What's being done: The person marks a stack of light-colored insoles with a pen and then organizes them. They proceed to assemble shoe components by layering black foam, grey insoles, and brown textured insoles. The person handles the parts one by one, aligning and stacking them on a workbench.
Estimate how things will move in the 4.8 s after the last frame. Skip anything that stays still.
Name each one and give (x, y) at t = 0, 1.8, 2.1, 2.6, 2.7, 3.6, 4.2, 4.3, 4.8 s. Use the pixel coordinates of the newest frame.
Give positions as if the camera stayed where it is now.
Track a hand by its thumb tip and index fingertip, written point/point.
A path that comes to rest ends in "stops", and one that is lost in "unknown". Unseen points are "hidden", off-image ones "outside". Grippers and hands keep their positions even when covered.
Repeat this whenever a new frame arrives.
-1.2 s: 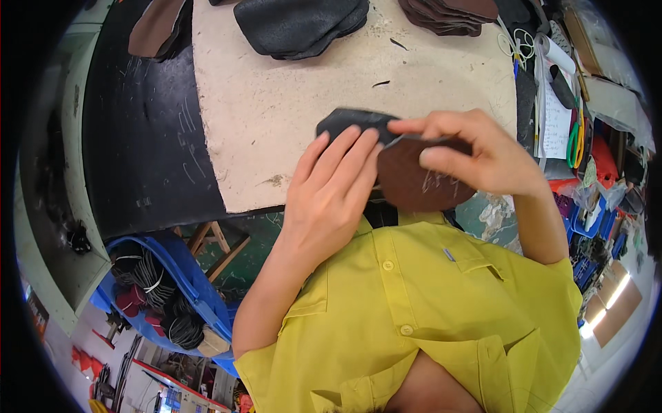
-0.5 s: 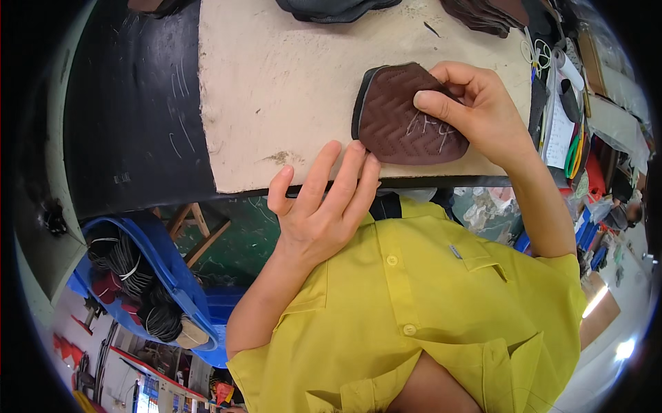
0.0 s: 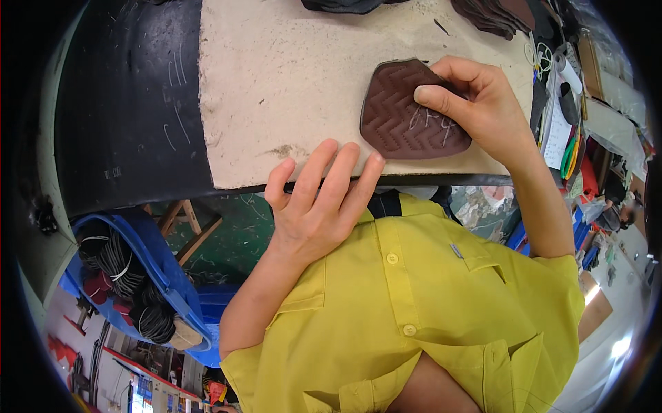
brown textured insole with white writing: (414, 110) (390, 123) (396, 114) (159, 75) (142, 100) stops
black foam piece: outside outside outside outside outside (396, 92) stops
left hand: (354, 175)/(369, 165) (425, 210)/(426, 144) (380, 123)/(382, 63) (139, 110)/(108, 98) (122, 124)/(97, 114) (437, 135)/(401, 60) (405, 204)/(408, 89) (406, 203)/(409, 89) (413, 197)/(405, 83)
right hand: (418, 93)/(420, 94) (438, 115)/(469, 119) (436, 129)/(437, 106) (399, 9)/outside (368, 5)/outside (398, 169)/(400, 150) (534, 180)/(543, 167) (531, 182)/(540, 167) (527, 176)/(538, 161)

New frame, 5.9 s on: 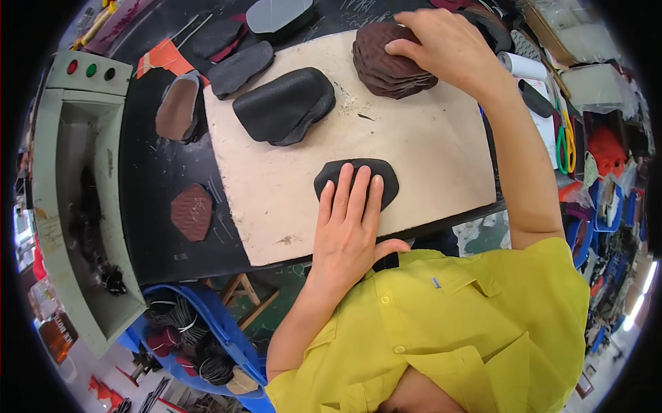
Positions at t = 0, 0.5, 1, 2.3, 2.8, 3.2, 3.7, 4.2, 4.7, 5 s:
black foam piece: (357, 184) (354, 186) (317, 186) hidden hidden hidden hidden hidden hidden hidden
brown textured insole: (389, 52) (400, 55) (362, 199) (359, 188) (357, 195) (346, 219) (191, 212) stops
left hand: (405, 250)/(373, 182) (386, 232)/(368, 193) (362, 236)/(359, 221) (350, 217)/(346, 200) (389, 232)/(362, 188) (350, 241)/(276, 183) (189, 206)/(170, 199) (303, 157)/(293, 134) (299, 167)/(295, 155) (304, 171)/(298, 159)
right hand: (387, 44)/(401, 32) (405, 41)/(419, 18) (354, 188)/(354, 183) (354, 182)/(357, 168) (383, 177)/(396, 172) (368, 207)/(376, 193) (293, 121)/(296, 108) (287, 103)/(295, 100) (296, 116)/(290, 106) (297, 116)/(296, 110)

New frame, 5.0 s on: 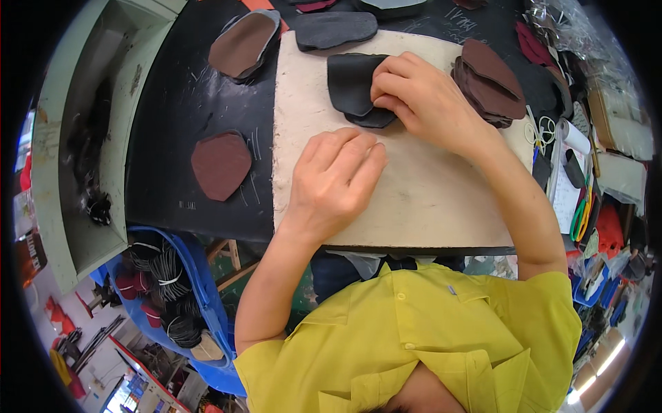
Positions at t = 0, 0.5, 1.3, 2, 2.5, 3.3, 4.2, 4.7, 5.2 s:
black foam piece: (357, 83) (409, 159) (412, 203) (406, 164) (406, 164) (406, 164) hidden hidden hidden
brown textured insole: (493, 76) (493, 76) (492, 78) (423, 208) (419, 210) (418, 204) (405, 249) (231, 164) (231, 164)
black foam piece: hidden (371, 84) (371, 84) (371, 84) (371, 84) (371, 84) (371, 84) (365, 69) (432, 189)
left hand: (374, 160)/(378, 146) (342, 121)/(343, 93) (400, 221)/(418, 201) (382, 250)/(389, 239) (376, 253)/(388, 241) (400, 223)/(409, 201) (396, 262)/(413, 247) (313, 164)/(292, 129) (408, 203)/(410, 166)
right hand: (384, 102)/(386, 95) (436, 190)/(440, 180) (496, 67)/(513, 41) (420, 197)/(428, 193) (415, 198)/(429, 191) (419, 197)/(422, 181) (438, 143)/(447, 138) (389, 82)/(391, 79) (432, 236)/(432, 224)

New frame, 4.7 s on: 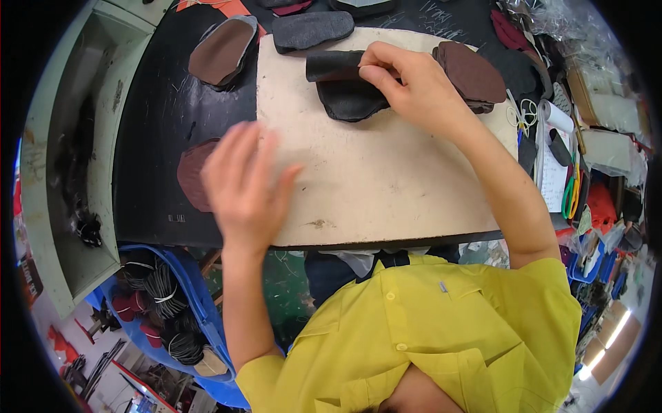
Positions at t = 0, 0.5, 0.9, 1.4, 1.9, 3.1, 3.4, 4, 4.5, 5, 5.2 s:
black foam piece: (343, 67) (419, 180) (407, 189) (401, 185) (378, 201) (378, 201) (378, 201) hidden hidden hidden hidden
brown textured insole: (472, 71) (472, 71) (464, 72) (474, 175) (414, 190) (411, 183) (417, 191) (412, 190) (196, 172) stops
black foam piece: (354, 100) (354, 100) (354, 100) (354, 100) (354, 100) (354, 100) (354, 100) (354, 100) (348, 79) stops
left hand: (298, 165)/(275, 131) (397, 195)/(396, 157) (425, 257)/(410, 197) (415, 252)/(408, 213) (394, 250)/(387, 231) (400, 220)/(400, 197) (423, 234)/(399, 187) (416, 238)/(430, 197) (211, 180)/(200, 159) (341, 103)/(335, 80) (332, 83)/(320, 59)
right hand: (368, 77)/(370, 74) (424, 227)/(424, 214) (481, 77)/(491, 61) (483, 138)/(468, 134) (421, 184)/(422, 181) (412, 186)/(419, 177) (436, 194)/(443, 190) (441, 184)/(461, 185) (360, 105)/(365, 92) (363, 69)/(363, 60) (363, 71)/(360, 52)

